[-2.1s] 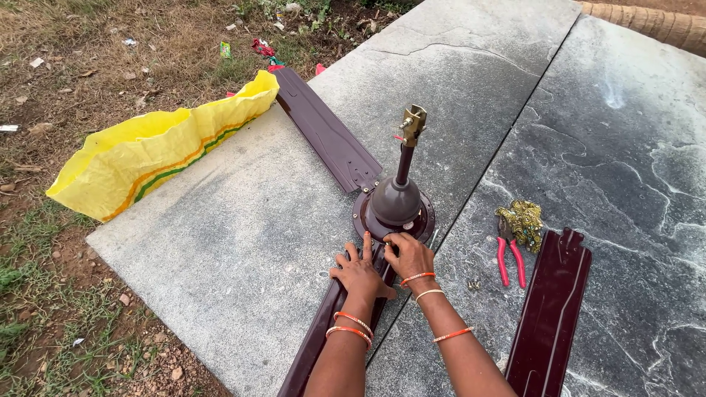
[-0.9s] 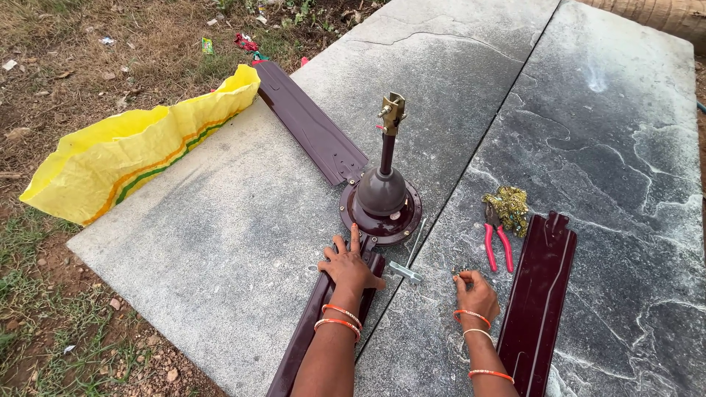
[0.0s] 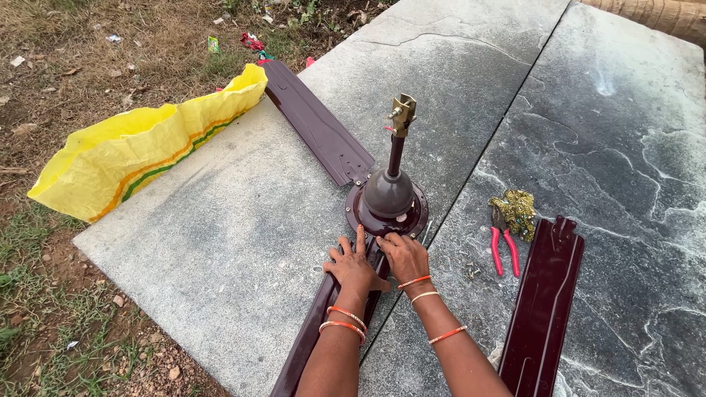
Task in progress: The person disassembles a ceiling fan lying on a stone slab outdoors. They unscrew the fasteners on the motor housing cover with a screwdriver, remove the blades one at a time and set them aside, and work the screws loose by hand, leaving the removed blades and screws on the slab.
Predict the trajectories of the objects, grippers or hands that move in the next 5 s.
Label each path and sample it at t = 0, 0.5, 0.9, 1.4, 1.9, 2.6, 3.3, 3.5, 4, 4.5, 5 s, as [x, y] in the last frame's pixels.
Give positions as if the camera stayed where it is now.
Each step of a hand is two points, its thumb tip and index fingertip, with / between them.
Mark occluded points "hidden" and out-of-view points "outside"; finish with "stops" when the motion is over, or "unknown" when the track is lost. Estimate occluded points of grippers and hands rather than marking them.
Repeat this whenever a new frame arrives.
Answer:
silver T-handle screwdriver: [419, 260] [419, 260] [419, 260] [419, 260] [416, 265] [445, 256] [381, 216] [373, 217] [366, 212] [353, 213] [360, 209]
right hand: [382, 244]/[377, 236] [432, 257]/[433, 256] [455, 268]/[456, 267] [449, 269]/[455, 265] [407, 282]/[417, 270] [449, 252]/[444, 246] [403, 213]/[401, 206] [397, 212]/[395, 206] [387, 207]/[390, 205] [380, 211]/[362, 198] [351, 215]/[377, 201]

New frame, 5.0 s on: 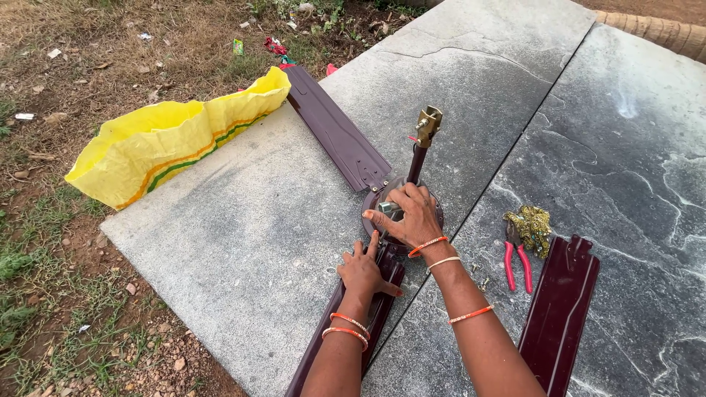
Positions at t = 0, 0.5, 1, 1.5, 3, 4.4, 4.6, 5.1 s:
left hand: [399, 300]/[373, 231] [399, 299]/[374, 230] [403, 304]/[373, 233] [393, 307]/[369, 234] [384, 306]/[372, 231] stops
right hand: [366, 219]/[391, 208] [380, 213]/[396, 207] [375, 209]/[394, 205] [370, 214]/[389, 213] [397, 225]/[383, 219] [391, 230]/[386, 219] [377, 223]/[387, 221] [395, 230]/[390, 175]

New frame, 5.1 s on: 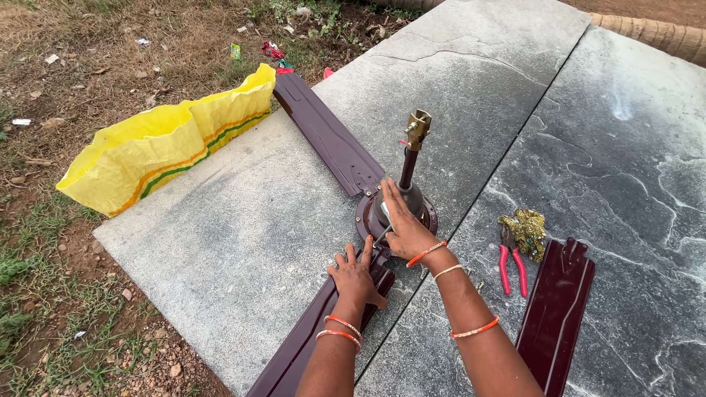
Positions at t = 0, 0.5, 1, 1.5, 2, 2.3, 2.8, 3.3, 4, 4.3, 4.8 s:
silver T-handle screwdriver: [387, 217] [385, 227] [384, 223] [379, 213] [380, 221] [384, 224] [386, 218] [378, 223] [369, 215] [374, 220] [377, 217]
right hand: [389, 234]/[384, 179] [400, 227]/[389, 219] [370, 226]/[379, 225] [387, 232]/[375, 185] [365, 226]/[380, 223] [374, 233]/[369, 202] [390, 227]/[392, 188] [371, 234]/[378, 222] [384, 226]/[369, 203] [359, 226]/[374, 216] [374, 232]/[378, 181]

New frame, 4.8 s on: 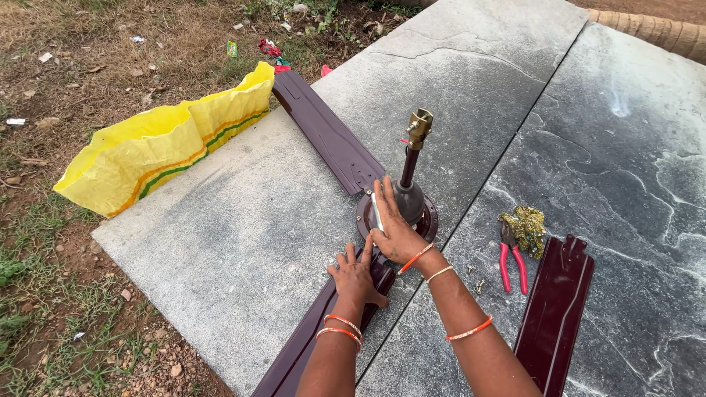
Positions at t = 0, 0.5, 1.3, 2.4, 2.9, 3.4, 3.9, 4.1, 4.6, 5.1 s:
silver T-handle screwdriver: [377, 216] [374, 219] [392, 222] [423, 286] [411, 284] [420, 262] hidden hidden hidden hidden
right hand: [374, 230]/[378, 179] [380, 232]/[378, 214] [393, 232]/[402, 199] [424, 299]/[415, 282] [402, 304]/[400, 288] [395, 287]/[407, 286] [370, 246]/[376, 238] stops

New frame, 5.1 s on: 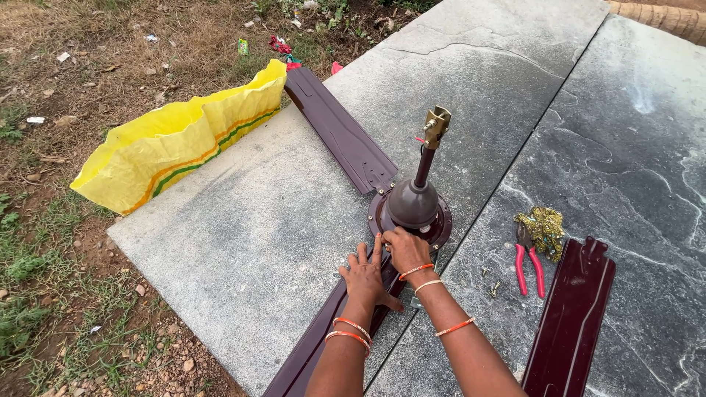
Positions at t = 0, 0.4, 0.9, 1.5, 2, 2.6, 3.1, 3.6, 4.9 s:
small metal screw: [385, 243] [385, 243] [387, 243] [386, 243] [387, 243] [386, 242] [387, 242] [385, 241] [472, 278]
right hand: [385, 243]/[385, 238] [385, 242]/[384, 237] [381, 247]/[390, 237] [385, 243]/[383, 237] [382, 245]/[388, 236] [383, 244]/[386, 236] [387, 241]/[388, 236] [381, 241]/[384, 234] [465, 272]/[469, 272]

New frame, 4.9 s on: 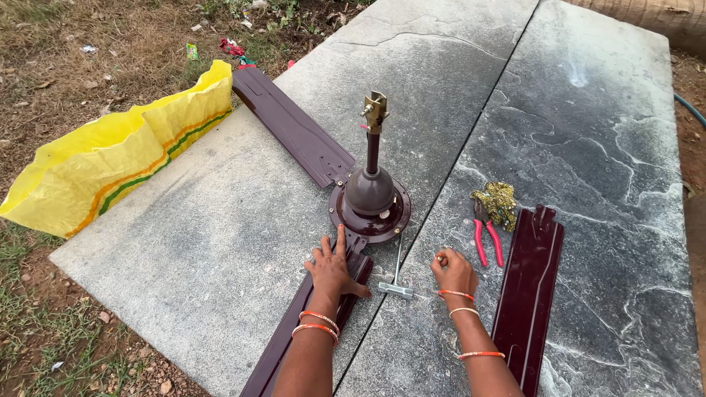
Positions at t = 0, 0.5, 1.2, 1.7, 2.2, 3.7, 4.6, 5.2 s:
maroon fan blade: [300, 324] [300, 324] [300, 324] [300, 324] [310, 327] [481, 296] [516, 309] [517, 308]
left hand: [368, 299]/[340, 225] [367, 299]/[339, 226] [365, 295]/[339, 223] [364, 294]/[336, 221] [378, 296]/[342, 220] [453, 294]/[445, 282] [493, 345]/[477, 299] [482, 360]/[477, 309]
right hand: [434, 254]/[438, 254] [437, 259]/[443, 256] [440, 263]/[441, 255] [444, 266]/[441, 258] [372, 279]/[374, 283] [512, 248]/[522, 248] [472, 282]/[547, 279] [473, 284]/[548, 280]

